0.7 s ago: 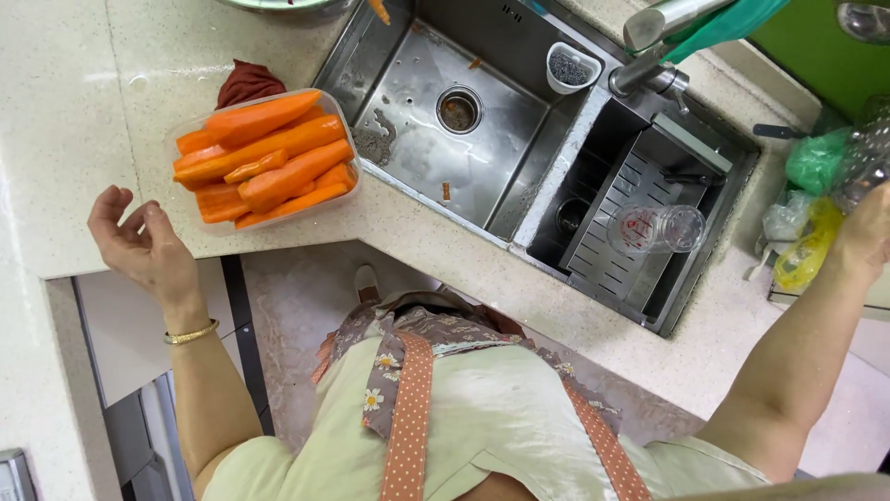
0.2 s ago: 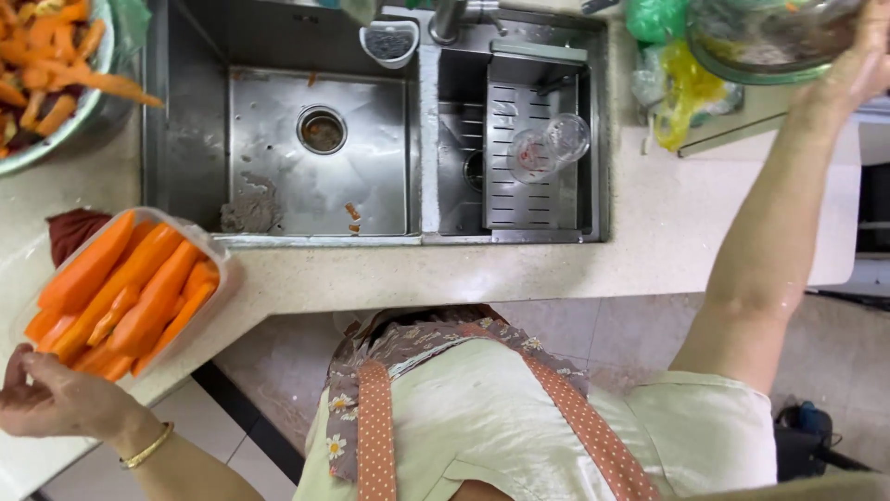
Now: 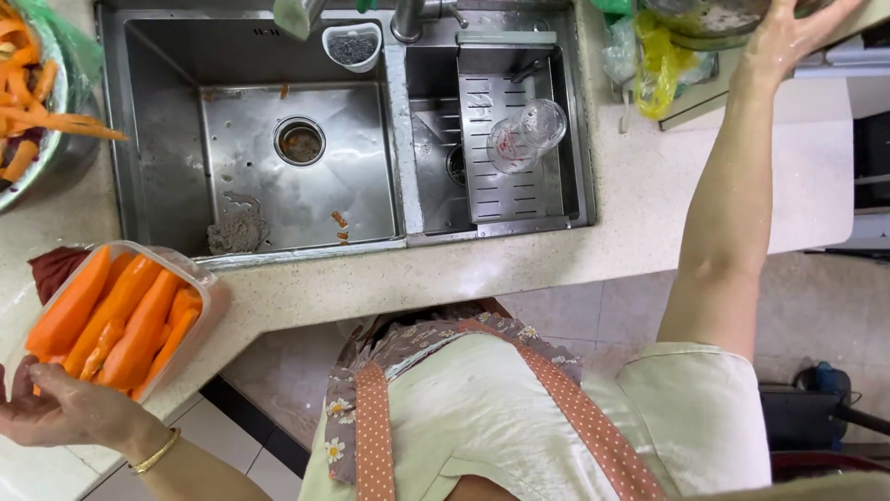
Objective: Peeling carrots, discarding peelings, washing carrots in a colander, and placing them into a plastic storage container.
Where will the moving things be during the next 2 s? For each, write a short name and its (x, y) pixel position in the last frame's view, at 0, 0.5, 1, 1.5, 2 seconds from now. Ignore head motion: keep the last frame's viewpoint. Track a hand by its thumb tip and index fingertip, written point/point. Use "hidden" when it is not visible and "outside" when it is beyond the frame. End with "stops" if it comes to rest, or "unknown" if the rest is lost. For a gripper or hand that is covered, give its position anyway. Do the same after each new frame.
clear plastic container of peeled carrots: (118, 320) (118, 320) (165, 344) (211, 344) (432, 257)
round metal colander bowl: (712, 14) (687, 19) (646, 36) hidden hidden
left hand: (34, 373)/(0, 377) (18, 390)/outside (99, 410)/(115, 397) (147, 401)/(164, 369) (359, 321)/(357, 272)
right hand: outside outside (339, 218)/(324, 199) (290, 278)/(273, 254) (498, 201)/(454, 186)

